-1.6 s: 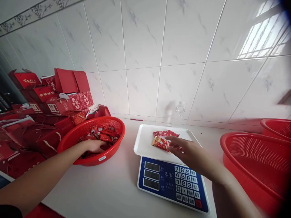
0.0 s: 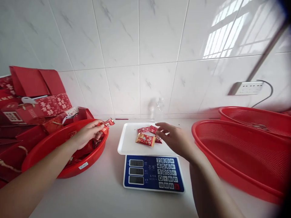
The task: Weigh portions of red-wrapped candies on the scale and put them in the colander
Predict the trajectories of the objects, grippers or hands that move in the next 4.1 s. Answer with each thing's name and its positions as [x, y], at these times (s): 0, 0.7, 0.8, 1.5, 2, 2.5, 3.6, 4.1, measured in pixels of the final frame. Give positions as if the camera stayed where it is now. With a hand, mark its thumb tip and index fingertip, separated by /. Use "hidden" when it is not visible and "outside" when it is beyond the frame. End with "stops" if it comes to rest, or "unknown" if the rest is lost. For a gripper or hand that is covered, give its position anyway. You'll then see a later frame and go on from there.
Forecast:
small red candy: hidden [174, 115] [174, 115] [173, 116] [173, 116] [160, 120] hidden hidden
bright red candy packet: [107, 124] [149, 124] [150, 124] [149, 128] [150, 133] stops
left hand: [106, 126]/[106, 128] [153, 127]/[154, 124] [153, 127]/[154, 124] [151, 129]/[152, 127] [143, 121]/[142, 120] [141, 128]/[142, 125] [128, 123]/[129, 123] [130, 124]/[132, 124]
right hand: [156, 131]/[153, 127] [176, 117]/[174, 114] [176, 117]/[174, 114] [176, 118]/[173, 114] [176, 118]/[172, 114] [162, 122]/[160, 119] [155, 138]/[153, 131] [160, 132]/[158, 123]

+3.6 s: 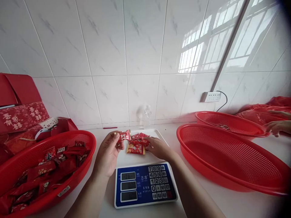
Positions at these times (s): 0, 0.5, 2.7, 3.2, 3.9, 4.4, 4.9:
small red candy: hidden hidden [142, 140] [151, 131] [149, 133] [151, 131] [146, 136]
red candy with white emblem: hidden hidden hidden hidden [75, 142] [138, 154] [146, 151]
left hand: [119, 134]/[120, 134] [121, 135]/[123, 135] [56, 196]/[66, 195] unknown
right hand: [146, 147]/[143, 139] [150, 140]/[147, 130] [143, 142]/[144, 143] [153, 135]/[152, 135] [150, 136]/[150, 136] [153, 134]/[152, 134] [144, 140]/[142, 140]

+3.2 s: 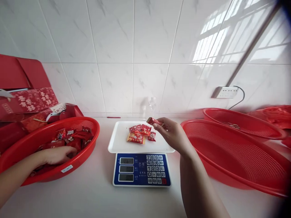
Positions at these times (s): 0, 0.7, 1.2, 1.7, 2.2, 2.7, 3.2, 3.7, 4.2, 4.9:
small red candy: [152, 121] [150, 123] [153, 121] [146, 125] [130, 124] [108, 124] [107, 126] [103, 126] [104, 127] [105, 127]
large red oval colander: [236, 154] [236, 154] [236, 154] [236, 154] [236, 154] [236, 154] [217, 145] [213, 144] stops
small dark red candy: [152, 136] [152, 136] [152, 136] [152, 136] [152, 136] [152, 136] [152, 136] [152, 133] [160, 135] [194, 141]
red candy with white emblem: hidden [79, 125] [137, 141] [146, 140] [146, 140] [146, 140] [146, 140] [146, 140] [146, 140] [147, 137]
right hand: [153, 124]/[153, 125] [151, 125]/[151, 126] [154, 123]/[153, 124] [144, 128]/[142, 129] [130, 135]/[132, 137] [179, 131]/[178, 128] [183, 137]/[180, 143] [151, 132]/[148, 130] [182, 127]/[176, 123] [151, 137]/[149, 137]

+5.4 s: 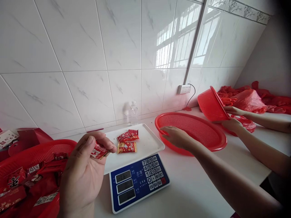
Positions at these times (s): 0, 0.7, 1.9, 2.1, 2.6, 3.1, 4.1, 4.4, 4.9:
red candy packet with gold ends: [127, 147] [127, 147] [127, 147] [127, 147] [127, 147] [127, 147] [127, 147] [128, 146] [160, 119]
small red candy: [99, 152] [97, 152] [107, 150] [106, 151] [104, 151] [102, 154] [102, 155] [102, 157] [100, 140]
bright red candy packet: [129, 139] [129, 139] [148, 130] [165, 121] hidden hidden hidden hidden hidden
left hand: [94, 136]/[105, 139] [94, 136]/[103, 141] [105, 136]/[113, 143] [103, 137]/[112, 140] [101, 136]/[111, 140] [98, 138]/[109, 142] [96, 139]/[107, 142] [96, 140]/[107, 144] [108, 141]/[107, 129]
right hand: [163, 134]/[160, 130] [135, 132]/[132, 128] [147, 135]/[142, 132] [166, 124]/[161, 122] [131, 140]/[126, 133] [129, 140]/[124, 137] [157, 130]/[155, 125] [130, 149]/[126, 142] [164, 123]/[161, 122]

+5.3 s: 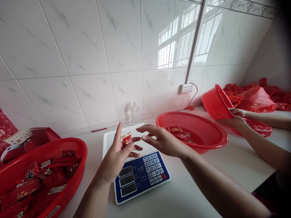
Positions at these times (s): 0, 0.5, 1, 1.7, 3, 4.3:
small red candy: [127, 140] [139, 138] [137, 139] [135, 140] [135, 140] hidden
left hand: [133, 141]/[120, 124] [126, 139]/[115, 123] [140, 146]/[140, 133] outside/[54, 192] [57, 195]/[56, 191] [133, 135]/[130, 125]
right hand: [141, 138]/[136, 132] [142, 132]/[139, 134] [137, 141]/[132, 141] [140, 138]/[137, 130] [141, 140]/[138, 132] [136, 129]/[134, 134]

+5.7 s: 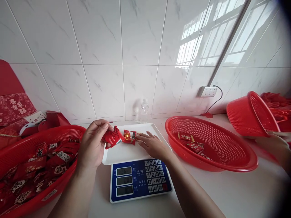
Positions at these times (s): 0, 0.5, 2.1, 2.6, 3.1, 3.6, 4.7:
plain red candy pouch: [112, 137] [126, 145] hidden hidden hidden hidden hidden
left hand: [109, 124]/[107, 124] [122, 134]/[121, 127] [35, 193]/[43, 176] [31, 202]/[44, 174] [27, 202]/[46, 176] [34, 195]/[48, 180] [40, 148]/[32, 143]
right hand: [139, 142]/[134, 137] [132, 144]/[125, 136] [136, 143]/[133, 131] [136, 142]/[133, 132] [134, 143]/[130, 135] [134, 144]/[129, 138] [142, 136]/[139, 130]

